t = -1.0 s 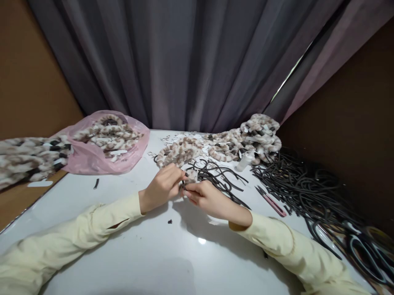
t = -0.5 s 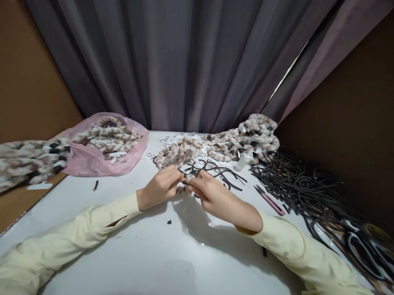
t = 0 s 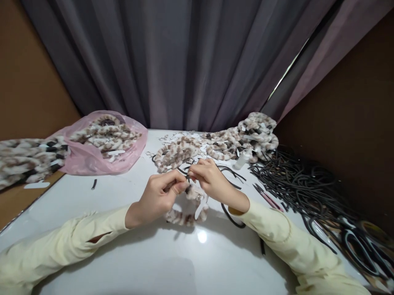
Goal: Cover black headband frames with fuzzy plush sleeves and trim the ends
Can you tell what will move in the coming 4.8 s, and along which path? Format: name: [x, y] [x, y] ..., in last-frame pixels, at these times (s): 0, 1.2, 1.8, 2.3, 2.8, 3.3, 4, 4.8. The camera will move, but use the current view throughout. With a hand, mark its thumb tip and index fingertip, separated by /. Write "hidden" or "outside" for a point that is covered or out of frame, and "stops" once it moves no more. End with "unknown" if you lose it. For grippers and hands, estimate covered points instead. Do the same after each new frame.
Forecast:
fuzzy plush headband ring with black binding: [187, 208] [187, 197] [188, 194] [187, 187] [175, 191] [178, 189] [185, 205] [179, 195]
left hand: [185, 182]/[183, 190] [187, 187]/[185, 192] [183, 198]/[182, 202] [184, 183]/[179, 192] [182, 164]/[173, 172] [181, 169]/[175, 174] [190, 173]/[181, 182] [182, 162]/[176, 173]
right hand: [196, 175]/[195, 182] [187, 186]/[190, 191] [188, 194]/[187, 194] [189, 184]/[189, 188] [186, 187]/[180, 180] [182, 190]/[188, 201] [189, 164]/[195, 176] [191, 180]/[182, 180]

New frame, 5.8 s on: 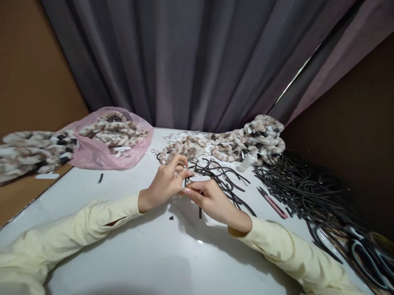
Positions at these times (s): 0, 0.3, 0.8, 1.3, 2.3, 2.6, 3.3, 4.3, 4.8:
fuzzy plush headband ring with black binding: [183, 185] [184, 188] [182, 195] [185, 197] [196, 200] [187, 199] [184, 200] [183, 199] [184, 203]
left hand: [188, 170]/[186, 167] [190, 167]/[187, 169] [193, 168]/[189, 173] [196, 166]/[192, 172] [194, 189]/[200, 193] [190, 171]/[188, 177] [188, 169]/[187, 175] [188, 168]/[186, 174] [188, 174]/[185, 179]
right hand: [184, 189]/[198, 202] [194, 178]/[193, 187] [198, 169]/[198, 176] [201, 169]/[197, 175] [193, 179]/[200, 189] [196, 179]/[198, 176] [190, 180]/[192, 180] unknown

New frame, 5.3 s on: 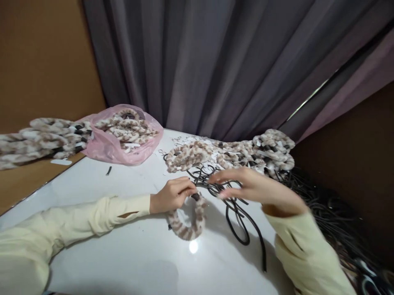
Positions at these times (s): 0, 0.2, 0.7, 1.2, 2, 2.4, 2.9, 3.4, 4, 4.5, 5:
fuzzy plush headband ring with black binding: [187, 218] [189, 222] [188, 221] [187, 216] [193, 205] [194, 206] [198, 221] [199, 217] [196, 197] [190, 185] [200, 175]
left hand: [195, 188]/[195, 194] [193, 195]/[199, 200] [193, 191]/[197, 189] [195, 188]/[196, 192] [201, 178]/[193, 188] [203, 179]/[195, 188] [209, 193]/[195, 202] [210, 188]/[197, 199] [197, 169]/[190, 174] [197, 164]/[191, 171] [199, 170]/[190, 179]
right hand: [215, 192]/[208, 178] [204, 207]/[192, 196] [196, 198]/[198, 191] [199, 194]/[204, 197] [211, 194]/[207, 200] [208, 207]/[202, 215] [213, 185]/[218, 193] [207, 180]/[210, 185] [207, 172]/[202, 173] [190, 177]/[192, 180] [195, 179]/[198, 189]

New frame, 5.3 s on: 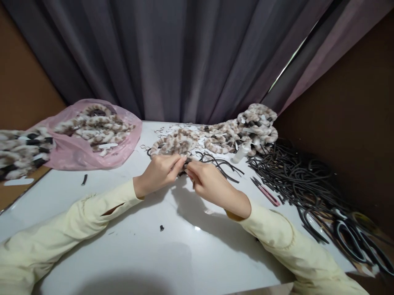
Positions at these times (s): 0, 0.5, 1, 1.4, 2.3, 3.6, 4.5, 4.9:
fuzzy plush headband ring with black binding: [185, 166] [183, 174] [184, 189] [184, 186] [176, 168] [190, 159] [188, 167] [187, 176]
left hand: [183, 161]/[179, 172] [185, 167]/[173, 178] [192, 170]/[175, 186] [195, 170]/[192, 186] [171, 142]/[170, 149] [184, 171]/[175, 177] [185, 169]/[176, 179] [185, 174]/[177, 183]
right hand: [195, 177]/[192, 181] [198, 164]/[193, 169] [190, 162]/[195, 170] [187, 160]/[193, 168] [189, 165]/[177, 151] [187, 168]/[192, 177] [206, 178]/[198, 179] [201, 167]/[196, 171]

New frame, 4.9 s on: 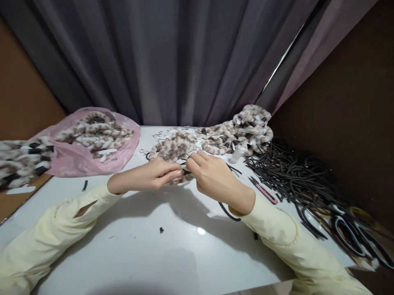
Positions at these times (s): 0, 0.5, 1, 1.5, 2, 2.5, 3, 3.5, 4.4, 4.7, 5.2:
fuzzy plush headband ring with black binding: [183, 177] [184, 187] [189, 188] [191, 179] [189, 187] [193, 187] [191, 181] [191, 182] [185, 193] [184, 192] [184, 184]
left hand: [181, 175]/[174, 184] [183, 182]/[177, 194] [180, 186]/[174, 194] [184, 178]/[179, 180] [197, 187]/[195, 198] [196, 186]/[185, 206] [190, 190]/[184, 200] [189, 192]/[190, 196] unknown
right hand: [197, 168]/[192, 172] [188, 170]/[192, 178] [180, 175]/[189, 181] [187, 171]/[197, 174] [196, 196]/[198, 201] [202, 193]/[201, 200] [196, 185]/[193, 182] [197, 187]/[194, 183] [195, 201]/[191, 192] [195, 199]/[191, 183] [198, 198]/[191, 186]

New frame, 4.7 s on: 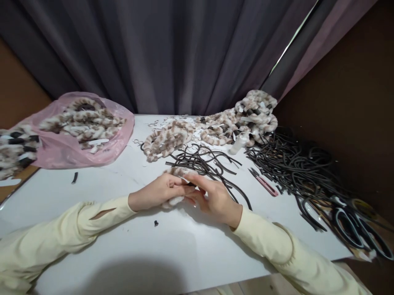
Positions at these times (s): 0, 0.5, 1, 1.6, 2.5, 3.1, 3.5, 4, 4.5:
fuzzy plush headband ring with black binding: [179, 185] [180, 177] [178, 177] [183, 179] [184, 186] [180, 197] [179, 194] [180, 191] [183, 186]
left hand: [194, 190]/[195, 200] [192, 191]/[187, 200] [190, 192]/[193, 188] [189, 186]/[183, 191] [189, 184]/[180, 198] [202, 187]/[198, 204] [202, 181]/[199, 194] [197, 175]/[196, 185] [194, 175]/[192, 181]
right hand: [192, 193]/[187, 176] [194, 192]/[188, 180] [196, 191]/[189, 185] [198, 189]/[185, 184] [193, 190]/[188, 184] [195, 191]/[195, 193] [197, 189]/[199, 176] [196, 182]/[200, 191] [194, 183]/[197, 194]

